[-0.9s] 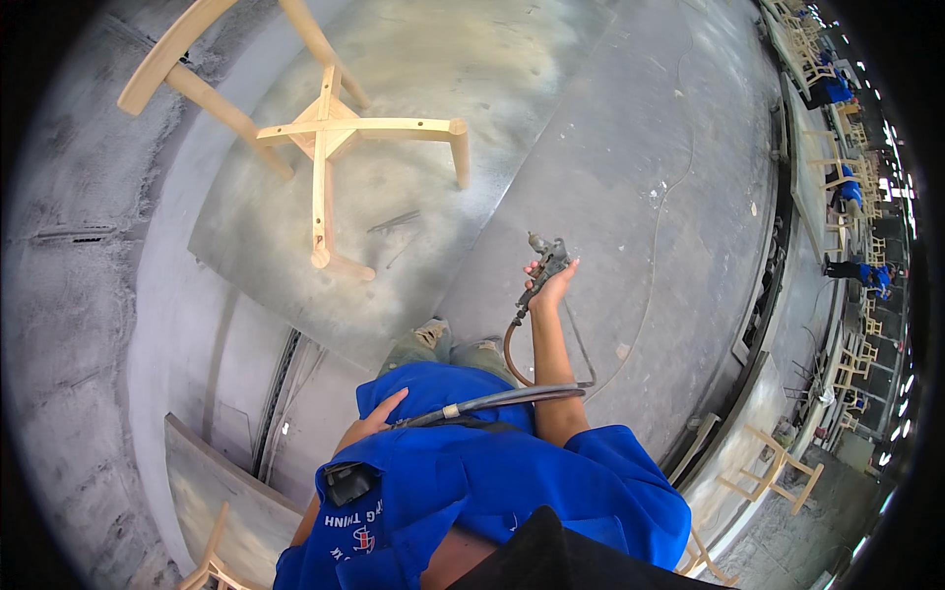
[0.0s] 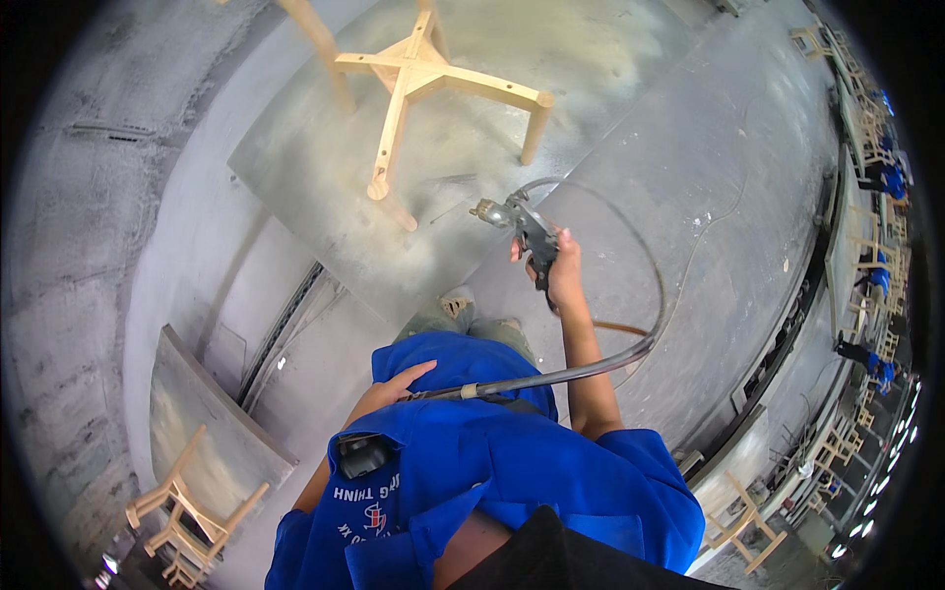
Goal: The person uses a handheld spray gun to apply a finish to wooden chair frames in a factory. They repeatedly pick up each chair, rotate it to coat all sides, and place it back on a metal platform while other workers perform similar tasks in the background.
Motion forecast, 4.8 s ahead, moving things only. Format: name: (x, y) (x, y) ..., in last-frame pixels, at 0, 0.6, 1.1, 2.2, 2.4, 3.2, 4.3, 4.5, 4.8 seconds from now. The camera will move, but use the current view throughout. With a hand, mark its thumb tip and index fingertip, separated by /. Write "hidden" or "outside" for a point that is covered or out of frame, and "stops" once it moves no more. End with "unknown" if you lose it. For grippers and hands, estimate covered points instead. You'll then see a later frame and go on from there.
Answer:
metal spray gun: (533, 236) (492, 250) (456, 165) (549, 112) (561, 71) (432, 70) outside hidden outside
grey and brown spray hoses: (554, 378) (522, 349) (475, 285) (533, 259) (525, 268) (468, 245) (465, 213) (497, 204) (565, 234)
left hand: (428, 404)/(430, 364) (419, 394)/(418, 356) (415, 332)/(416, 305) (403, 306)/(413, 279) (406, 318)/(414, 286) (369, 330)/(373, 303) (335, 323)/(323, 278) (332, 310)/(325, 265) (352, 306)/(355, 264)
right hand: (567, 224)/(519, 210) (512, 231)/(487, 246) (483, 162)/(449, 156) (590, 110)/(542, 100) (608, 80)/(552, 54) (476, 56)/(423, 67) unknown

